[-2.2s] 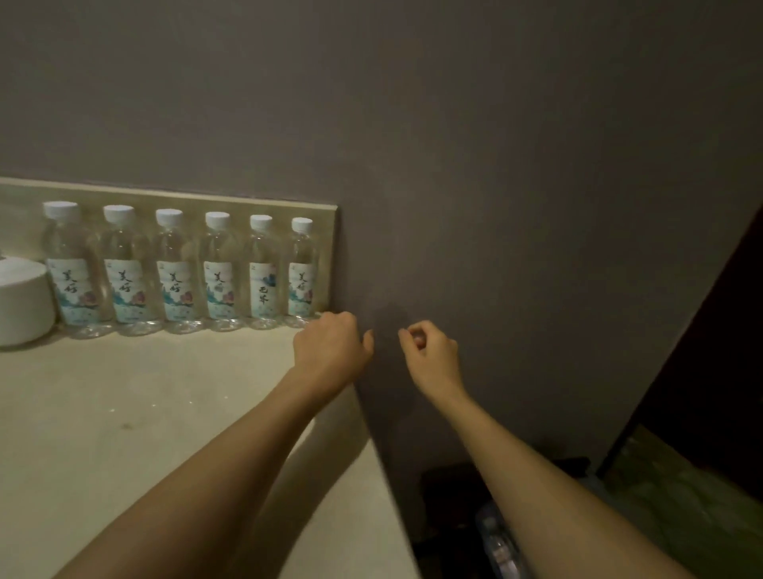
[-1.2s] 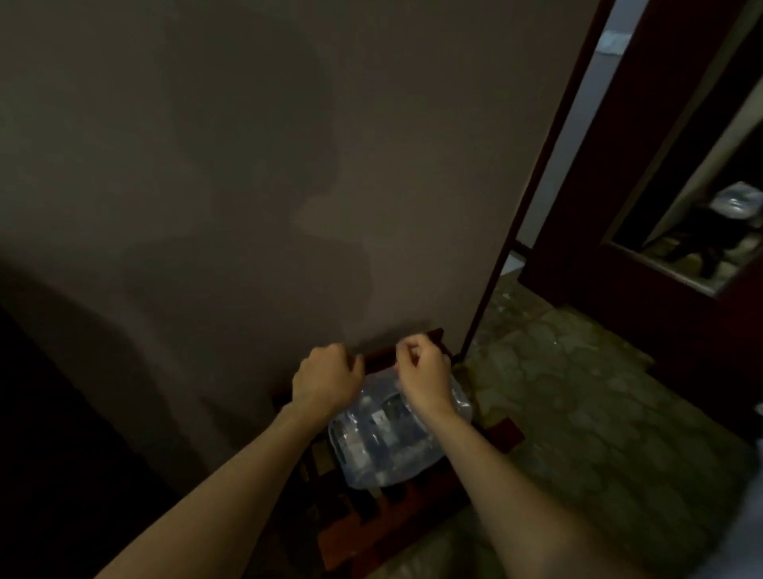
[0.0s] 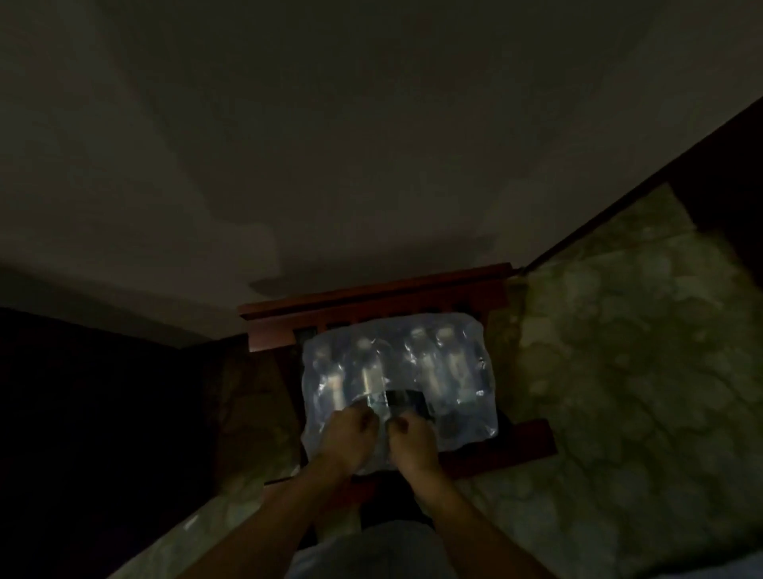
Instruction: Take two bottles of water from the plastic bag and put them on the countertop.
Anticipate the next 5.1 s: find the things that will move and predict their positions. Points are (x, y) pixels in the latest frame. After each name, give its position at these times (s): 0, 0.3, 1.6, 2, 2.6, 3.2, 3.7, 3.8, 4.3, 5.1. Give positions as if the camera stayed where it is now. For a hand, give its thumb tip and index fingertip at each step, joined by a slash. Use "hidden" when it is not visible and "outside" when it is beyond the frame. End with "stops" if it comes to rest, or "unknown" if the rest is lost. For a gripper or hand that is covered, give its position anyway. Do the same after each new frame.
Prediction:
clear water bottle with white cap: hidden hidden hidden (370, 371) (387, 400) (394, 452) (384, 482) (385, 485) (337, 412) hidden
clear water bottle with white cap: hidden hidden hidden (400, 377) (414, 402) (437, 437) (443, 460) (446, 465) (418, 404) hidden
right hand: (396, 421)/(387, 430) (389, 411)/(392, 397) unknown

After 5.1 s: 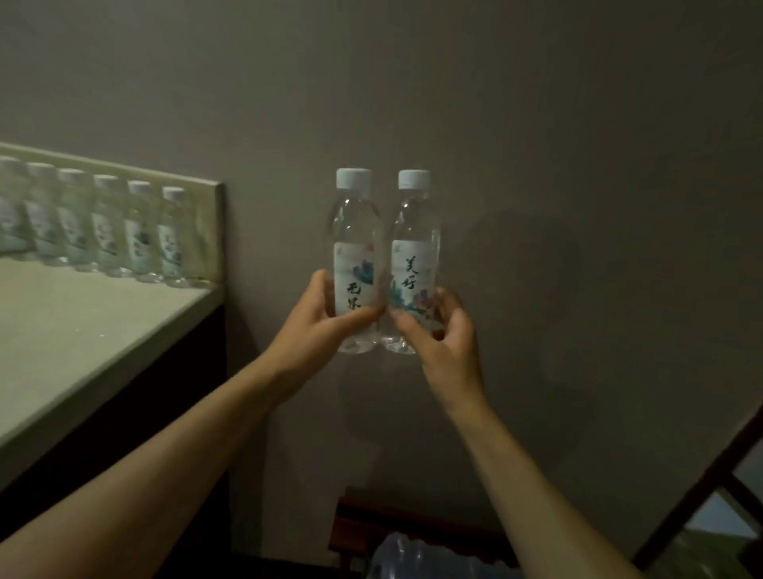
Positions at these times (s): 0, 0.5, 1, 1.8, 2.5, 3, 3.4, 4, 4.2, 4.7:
clear water bottle with white cap: (355, 263) (32, 280) outside outside outside outside outside outside stops
clear water bottle with white cap: (411, 263) (115, 278) (59, 303) (15, 260) outside outside (15, 230) (32, 224) (39, 225) (42, 224)
left hand: (383, 307)/(360, 281) (76, 323)/(81, 290) (2, 339)/(14, 313) outside outside outside outside (1, 244)/(0, 231) (1, 242)/(1, 230) (4, 240)/(10, 229)
right hand: (393, 309)/(413, 282) (90, 340)/(127, 296) (32, 348)/(68, 316) outside/(30, 268) outside outside outside/(33, 248) (9, 240)/(59, 238) (16, 240)/(67, 236) (20, 238)/(66, 235)

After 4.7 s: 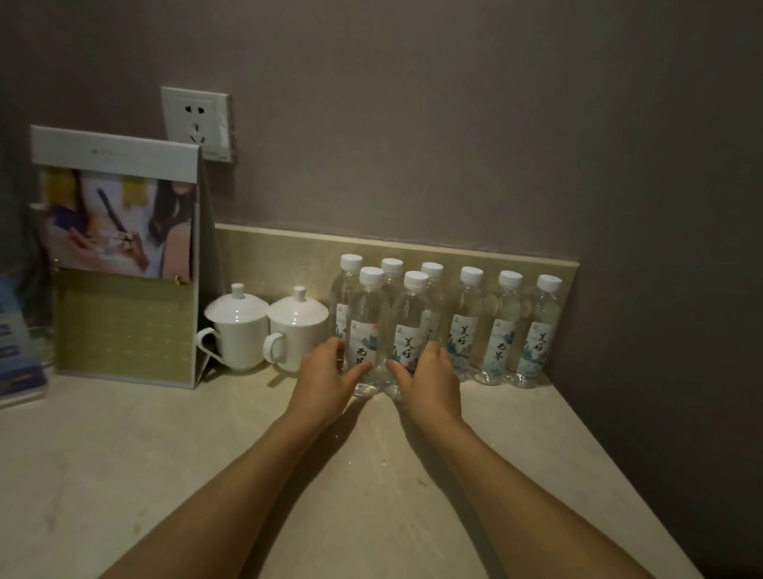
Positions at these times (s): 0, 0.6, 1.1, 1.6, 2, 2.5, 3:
left hand: (367, 360)/(355, 342) (370, 360)/(353, 344) (372, 362)/(352, 347) (377, 369)/(370, 386) (523, 392)/(531, 415) outside outside
right hand: (391, 357)/(422, 344) (389, 359)/(423, 342) (387, 360)/(426, 344) (409, 365)/(438, 356) (595, 386)/(587, 377) outside outside

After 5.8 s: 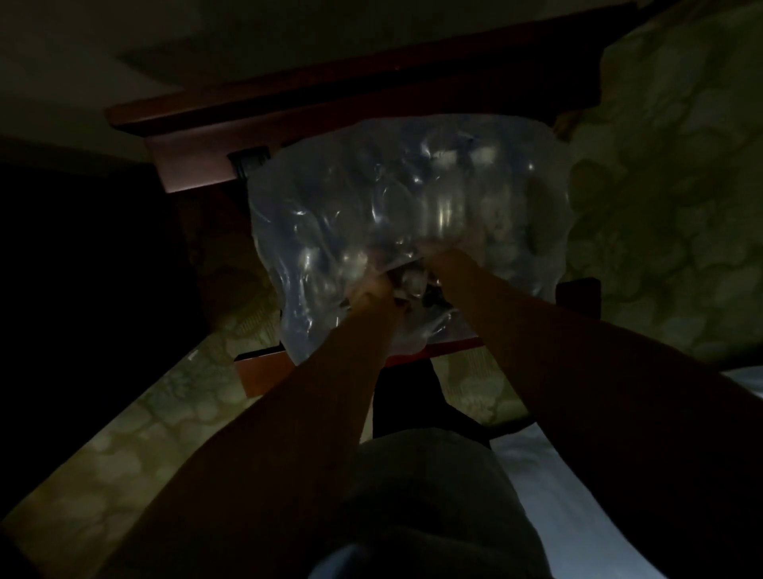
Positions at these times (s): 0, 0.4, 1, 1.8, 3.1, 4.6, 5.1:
clear water bottle with white cap: hidden hidden (404, 318) (399, 348) (371, 506) hidden hidden
clear water bottle with white cap: hidden (442, 232) (450, 259) (461, 292) outside hidden hidden

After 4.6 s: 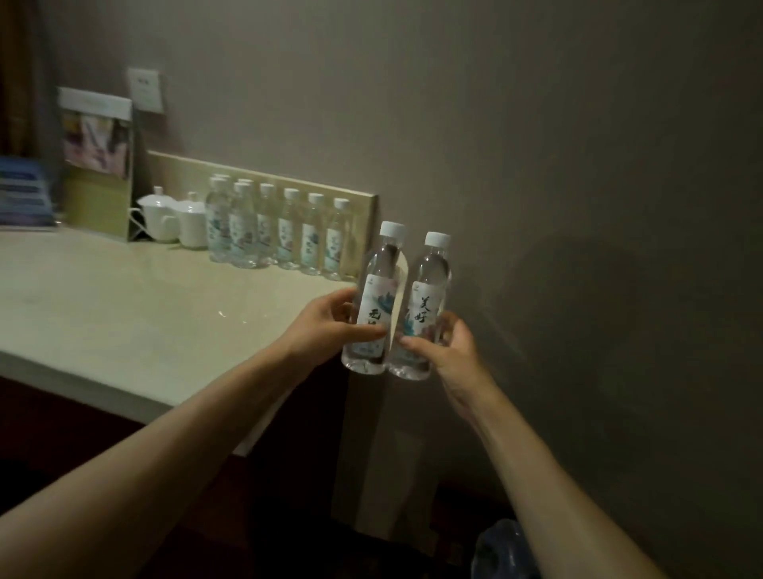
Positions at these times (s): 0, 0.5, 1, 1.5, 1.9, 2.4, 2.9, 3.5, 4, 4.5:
clear water bottle with white cap: (376, 300) (227, 267) (217, 256) (242, 239) (246, 238) (247, 234) (260, 231) (265, 231) stops
clear water bottle with white cap: (422, 308) (273, 274) (259, 260) (278, 247) (280, 245) (282, 244) (293, 240) stops
left hand: (382, 332)/(383, 302) (234, 300)/(239, 267) (224, 282)/(228, 253) (246, 263)/(249, 240) (249, 262)/(250, 245) (253, 255)/(244, 247) (266, 251)/(258, 249) (272, 250)/(260, 251) (275, 250)/(261, 255) (274, 250)/(265, 258)
right hand: (402, 340)/(424, 315) (255, 308)/(276, 284) (240, 288)/(261, 265) (260, 269)/(284, 250) (262, 268)/(285, 249) (264, 266)/(292, 258) (274, 260)/(306, 255) (277, 257)/(307, 253) stops

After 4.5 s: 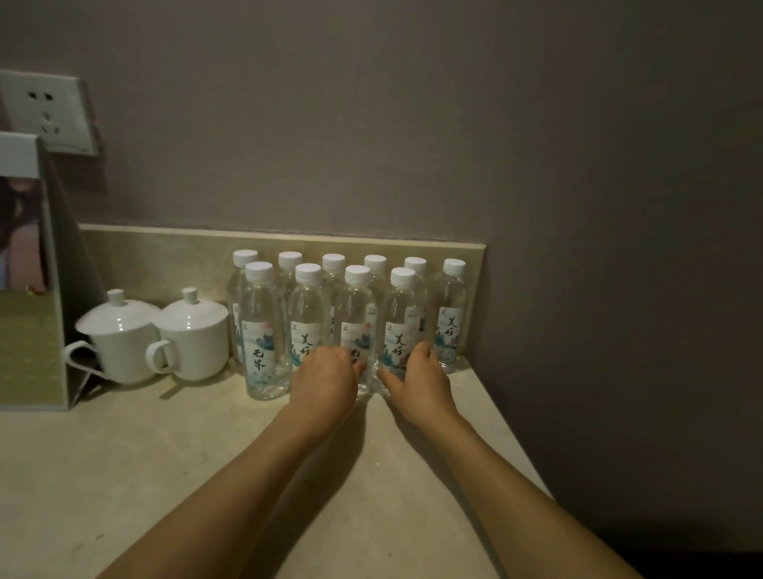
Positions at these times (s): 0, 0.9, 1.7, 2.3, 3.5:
left hand: (365, 358)/(349, 373) (364, 358)/(347, 375) (365, 361)/(349, 383) (364, 383)/(344, 393) outside
right hand: (379, 367)/(413, 347) (378, 366)/(413, 344) (376, 367)/(413, 348) (405, 401)/(435, 372) outside

